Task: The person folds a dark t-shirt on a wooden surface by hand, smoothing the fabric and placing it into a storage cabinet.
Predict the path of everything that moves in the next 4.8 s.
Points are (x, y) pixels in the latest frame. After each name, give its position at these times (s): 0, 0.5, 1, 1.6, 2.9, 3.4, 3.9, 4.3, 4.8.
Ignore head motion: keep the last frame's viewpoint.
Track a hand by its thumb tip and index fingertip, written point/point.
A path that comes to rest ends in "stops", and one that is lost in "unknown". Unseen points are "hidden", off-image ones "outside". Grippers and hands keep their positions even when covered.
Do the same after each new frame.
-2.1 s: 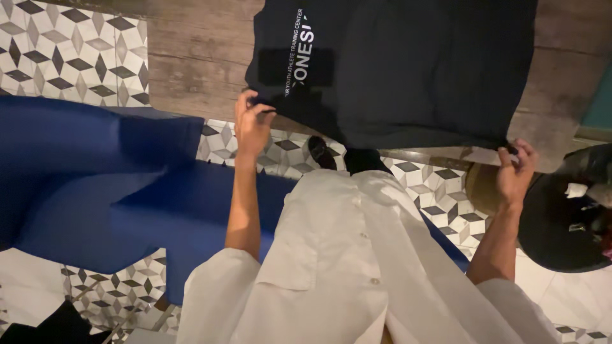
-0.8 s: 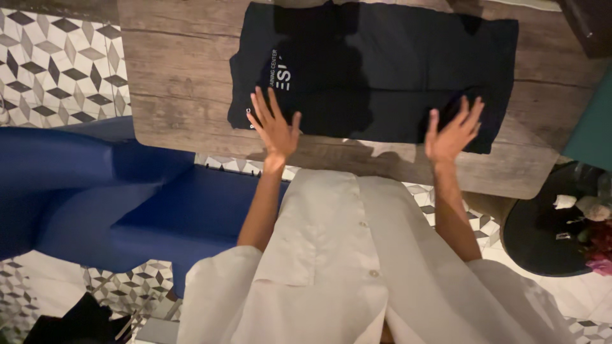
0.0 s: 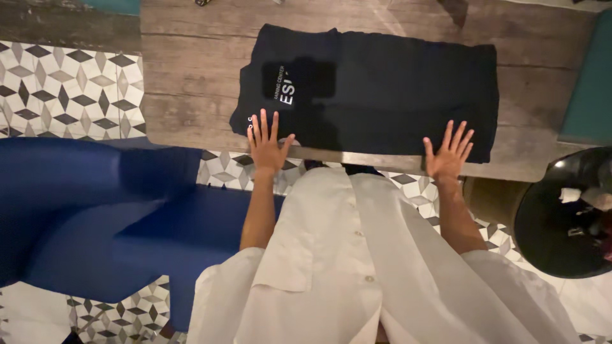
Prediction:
dark t-shirt with white print: (367, 94) (367, 94) (367, 94) (365, 107) (368, 117) (369, 124) (364, 122) stops
left hand: (292, 135)/(274, 113) (302, 143)/(287, 120) (286, 155)/(277, 133) (267, 101)/(256, 80) (268, 81)/(275, 60) (264, 96)/(269, 81) (280, 110)/(268, 90) (284, 111)/(265, 100) (291, 114)/(274, 91)
right hand: (426, 139)/(457, 122) (410, 143)/(438, 125) (439, 156)/(467, 141) (464, 117)/(489, 92) (485, 99)/(489, 95) (480, 128)/(482, 123) (485, 121)/(493, 117) (480, 102)/(489, 106) (440, 119)/(450, 110)

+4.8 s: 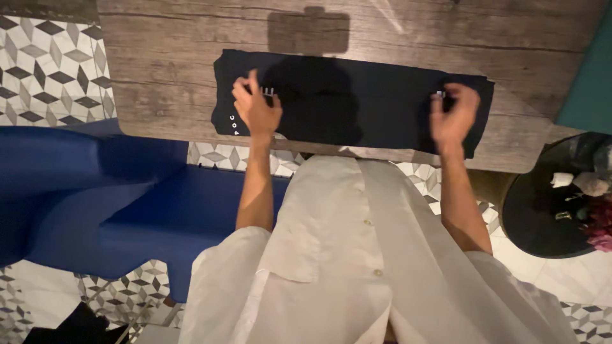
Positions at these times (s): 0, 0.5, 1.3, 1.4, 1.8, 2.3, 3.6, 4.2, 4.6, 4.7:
dark t-shirt with white print: (352, 103) (338, 103) (338, 103) (338, 103) (349, 104) (350, 102) (358, 98) (358, 98) (369, 98) (365, 98)
left hand: (276, 96)/(256, 71) (298, 87)/(299, 83) (269, 87)/(265, 77) (250, 86)/(240, 77) (236, 81)/(226, 81) (232, 70)/(229, 73) (274, 112)/(272, 80) (283, 98)/(282, 71) (376, 67)/(383, 42) (403, 67)/(417, 45)
right hand: (438, 98)/(448, 89) (394, 92)/(397, 88) (384, 100)/(392, 95) (374, 100)/(385, 93) (300, 102)/(305, 87) (297, 92)/(301, 88) (341, 103)/(366, 84) (449, 105)/(479, 102) (462, 142)/(486, 142) (456, 141)/(483, 141)

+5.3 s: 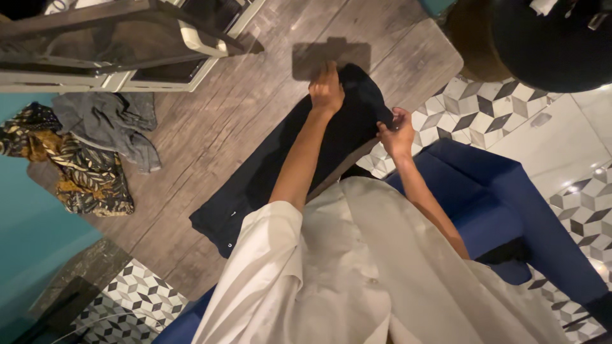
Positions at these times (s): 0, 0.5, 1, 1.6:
dark t-shirt with white print: (287, 162) (315, 159) (294, 180) (285, 191)
left hand: (339, 84)/(334, 66) (333, 90)/(335, 80) (286, 137)/(288, 130) (269, 182)/(258, 166)
right hand: (380, 123)/(392, 113) (376, 130)/(382, 123) (333, 187)/(336, 179) (294, 236)/(303, 223)

